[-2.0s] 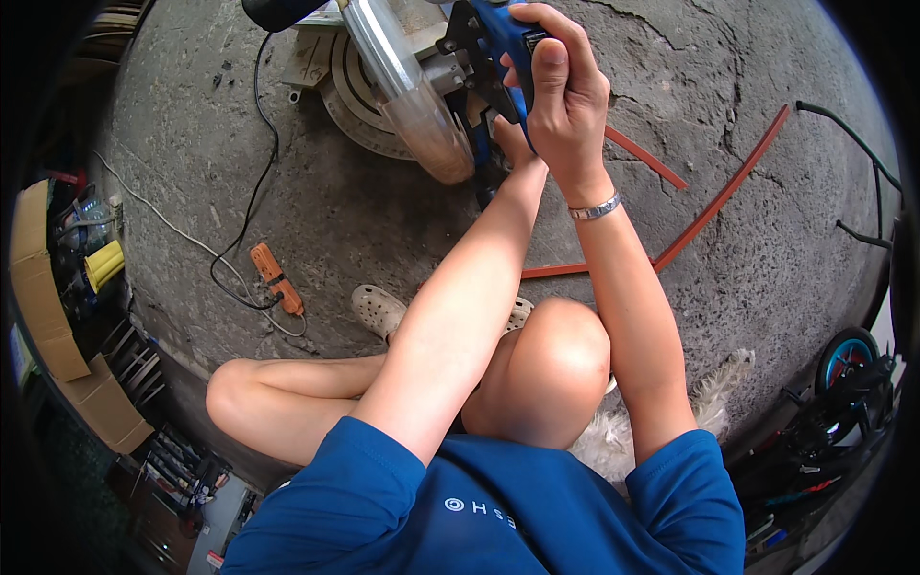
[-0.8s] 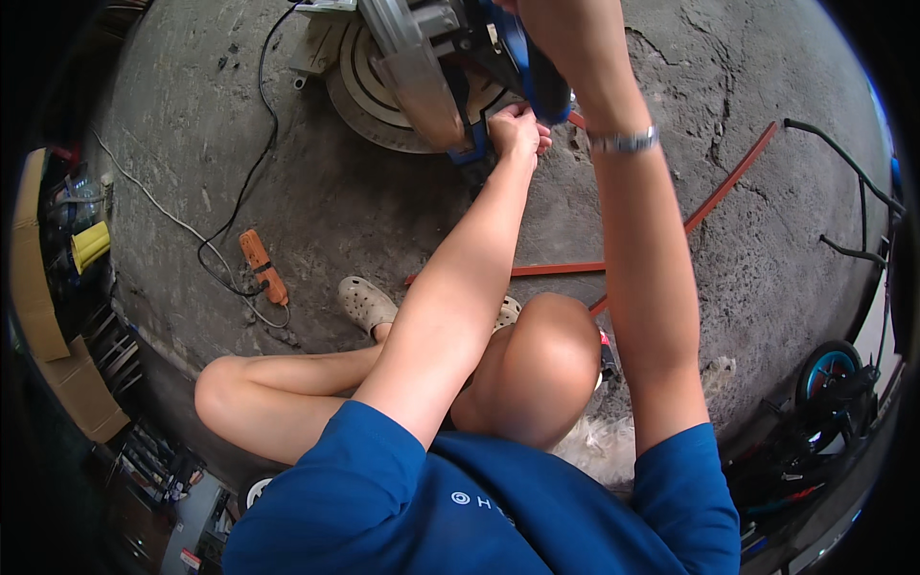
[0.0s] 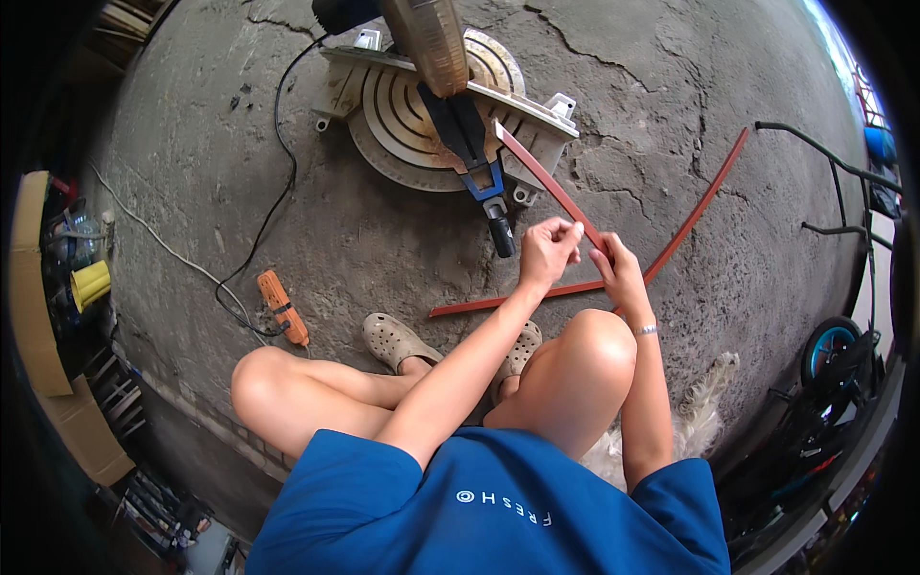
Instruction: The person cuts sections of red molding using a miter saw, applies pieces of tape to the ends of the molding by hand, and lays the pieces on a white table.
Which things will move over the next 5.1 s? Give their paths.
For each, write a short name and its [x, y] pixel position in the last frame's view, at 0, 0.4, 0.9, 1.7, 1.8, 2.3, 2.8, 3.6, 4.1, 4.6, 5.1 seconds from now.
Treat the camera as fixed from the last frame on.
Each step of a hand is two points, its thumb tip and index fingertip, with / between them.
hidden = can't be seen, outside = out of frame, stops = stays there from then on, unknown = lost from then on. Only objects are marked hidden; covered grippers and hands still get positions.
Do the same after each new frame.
short red molding strip: [558, 191] [637, 284] [644, 393] [547, 344] [553, 344] [563, 328] [570, 365] stops
short red molding strip: [496, 302] [496, 302] [585, 300] [550, 285] [563, 292] [614, 306] [654, 360] [664, 313] [665, 333] [728, 458] [734, 539]
piece of masking tape: hidden hidden hidden hidden hidden hidden hidden [572, 394] [616, 416] [705, 457] [753, 462]
left hand: [578, 221]/[576, 235] [611, 237]/[624, 234] [559, 302]/[556, 283] [493, 299]/[497, 290] [506, 305]/[508, 297] [542, 325]/[545, 318] [561, 341]/[574, 325] [678, 288]/[676, 290] [681, 305]/[668, 314] [718, 410]/[739, 396] [722, 445]/[757, 436]
right hand: [593, 252]/[600, 243] [644, 354]/[625, 354] [598, 415]/[605, 410] [521, 370]/[533, 374] [524, 371]/[536, 375] [531, 355]/[547, 358] [652, 356]/[649, 344] [576, 397]/[570, 393] [556, 415]/[556, 417] [698, 464]/[740, 466] [752, 478]/[795, 478]

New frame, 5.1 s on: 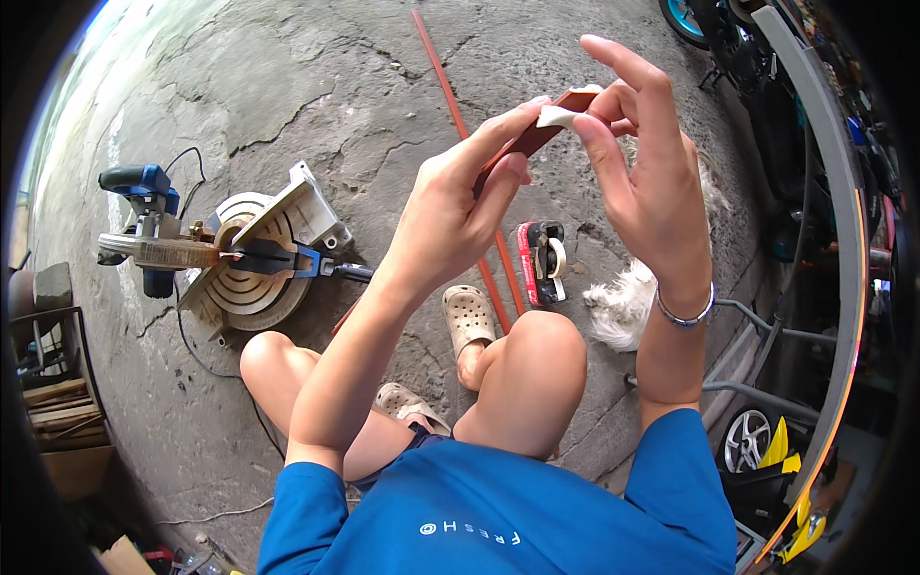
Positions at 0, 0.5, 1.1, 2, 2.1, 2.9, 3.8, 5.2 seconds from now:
short red molding strip: [486, 172] [481, 172] [514, 137] [508, 135] [508, 135] [507, 141] [432, 187] [457, 158]
piece of masking tape: [556, 116] [540, 104] [540, 99] [551, 90] [551, 90] [519, 111] [436, 113] [395, 126]
left hand: [519, 160]/[534, 106] [516, 156]/[523, 101] [511, 126]/[515, 117] [528, 116]/[518, 102] [529, 116]/[519, 102] [492, 93]/[534, 152] [405, 114]/[442, 145] [255, 268]/[256, 278]
right hand: [582, 121]/[591, 43] [553, 106]/[583, 38] [563, 97]/[566, 100] [580, 85]/[573, 92] [581, 85]/[574, 91] [536, 97]/[547, 85] [463, 99]/[437, 103] [508, 196]/[507, 189]

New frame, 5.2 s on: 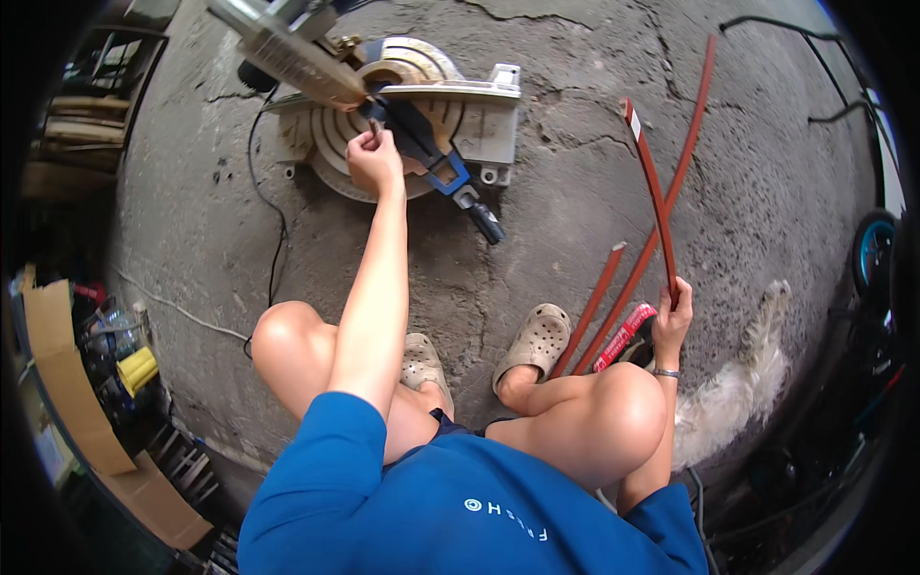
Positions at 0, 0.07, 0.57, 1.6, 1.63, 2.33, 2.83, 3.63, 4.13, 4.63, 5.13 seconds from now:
blue and silver miter saw: [295, 43] [295, 43] [295, 43] [295, 43] [295, 43] [297, 41] [303, 56] [345, 61] [387, 83] [394, 86] [388, 92]
short red molding strip: [660, 208] [673, 216] [559, 162] [521, 114] [517, 115] [529, 118] [528, 116] [604, 135] [552, 119] stops
piece of masking tape: [635, 125] [659, 130] [425, 130] hidden hidden hidden hidden hidden hidden hidden hidden
small white molding offcut: [377, 129] [410, 136] [659, 155] stops
left hand: [385, 126]/[377, 136] [417, 141]/[408, 151] [492, 175]/[498, 190] [445, 103]/[458, 114] [444, 104]/[458, 116] [478, 121]/[482, 114] [468, 111]/[487, 116] [477, 115]/[485, 111] [484, 95]/[492, 87] [480, 95]/[487, 87] [478, 92]/[484, 82]
right hand: [667, 284]/[672, 277] [669, 292]/[674, 285] [607, 184]/[603, 170] [536, 71]/[538, 60] [526, 39]/[531, 34] outside outside outside outside [430, 10]/[426, 5] [432, 21]/[425, 11]

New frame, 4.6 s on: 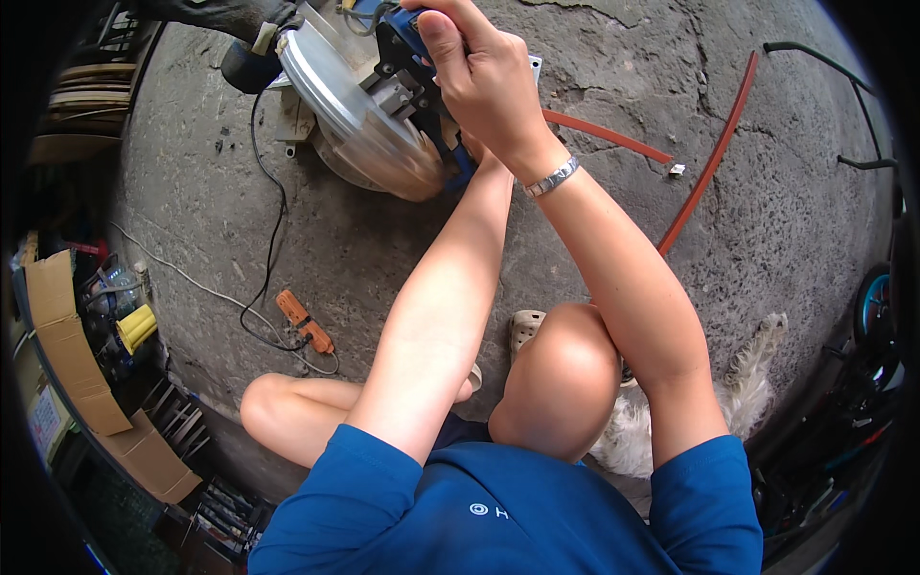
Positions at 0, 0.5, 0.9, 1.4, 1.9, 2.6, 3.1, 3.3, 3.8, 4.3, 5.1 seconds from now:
blue and silver miter saw: [384, 98] [384, 103] [390, 103] [394, 105] [396, 109] [398, 114] [341, 58] [302, 53] [292, 6] stops
short red molding strip: [563, 119] [563, 120] [565, 121] [564, 120] [563, 122] [572, 124] [543, 111] [541, 111] [550, 109] [631, 231] [651, 390]
piece of masking tape: hidden hidden hidden hidden hidden hidden hidden hidden hidden [610, 143] [749, 367]
left hand: [491, 90]/[499, 80] [489, 86]/[496, 75] [483, 89]/[489, 79] [477, 91]/[484, 80] [472, 90]/[478, 77] [473, 92]/[480, 81] [486, 96]/[503, 103] [486, 97]/[503, 106] [496, 93]/[517, 105] [646, 274]/[656, 254] [656, 397]/[643, 398]
right hand: [422, 18]/[421, 7] [426, 29]/[421, 13] [436, 34]/[430, 14] [439, 49]/[431, 30] [449, 61]/[436, 35] [466, 71]/[453, 48] outside unknown

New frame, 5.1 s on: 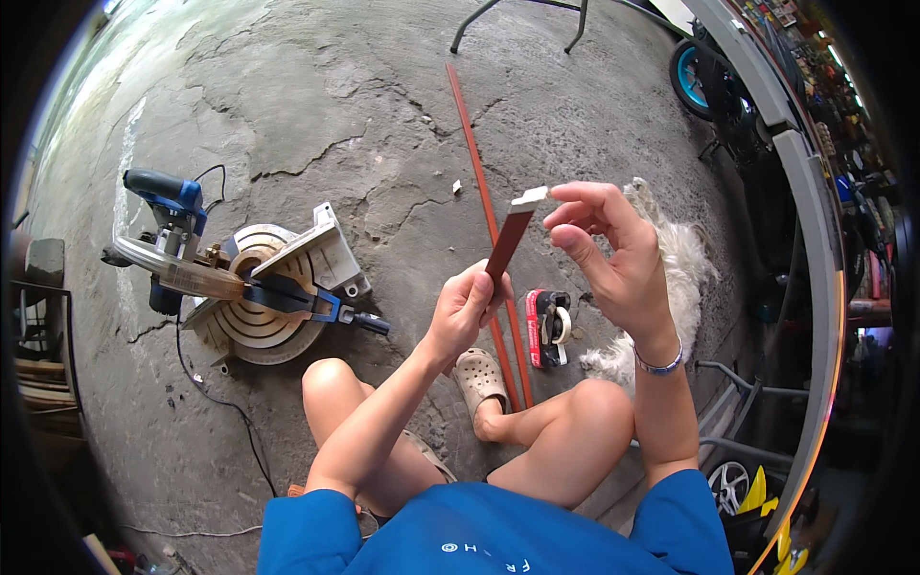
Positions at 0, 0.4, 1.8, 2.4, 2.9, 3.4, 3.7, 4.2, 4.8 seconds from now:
short red molding strip: [489, 280] [490, 342] [445, 331] [455, 327] [445, 324] [447, 326] [458, 319] [464, 325] [427, 308]
piece of masking tape: [522, 206] [572, 320] [524, 262] [523, 252] [508, 246] [528, 245] [539, 245] [549, 241] [584, 198]
left hand: [482, 274]/[506, 295] [502, 345]/[505, 340] [472, 319]/[456, 314] [471, 314]/[459, 318] [467, 308]/[449, 317] [469, 311]/[446, 316] [476, 327]/[462, 319] [456, 329]/[480, 330] [420, 276]/[443, 287]
right hand: [552, 234]/[559, 195] [567, 337]/[590, 282] [523, 296]/[517, 283] [529, 277]/[515, 272] [523, 274]/[513, 266] [524, 265]/[524, 273] [550, 253]/[549, 251] [567, 235]/[563, 231] [582, 201]/[572, 187]

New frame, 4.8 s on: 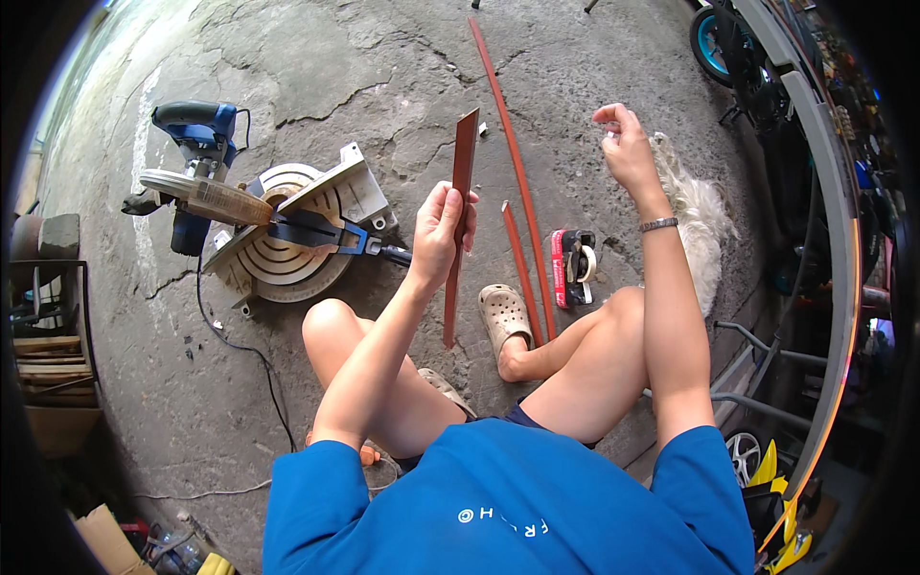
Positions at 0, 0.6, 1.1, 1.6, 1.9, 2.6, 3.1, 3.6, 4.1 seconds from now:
short red molding strip: [459, 223] [473, 226] [464, 230] [466, 228] [466, 229] [450, 220] [449, 233] [470, 239] [471, 243]
piece of masking tape: [607, 129] [600, 120] [594, 111] [603, 105] [609, 101] [625, 90] [555, 156] [499, 212] hidden
left hand: [452, 190]/[474, 203] [466, 194]/[487, 209] [461, 195]/[482, 209] [467, 198]/[485, 210] [468, 199]/[486, 211] [444, 186]/[468, 198] [479, 209]/[475, 211] [500, 215]/[501, 216] [503, 226]/[505, 232]
right hand: [605, 132]/[595, 119] [586, 104]/[578, 106] [590, 119]/[583, 125] [584, 125]/[580, 129] [594, 144]/[575, 133] [618, 97]/[615, 118] [557, 182]/[554, 181] [524, 224]/[522, 212] [546, 198]/[543, 218]

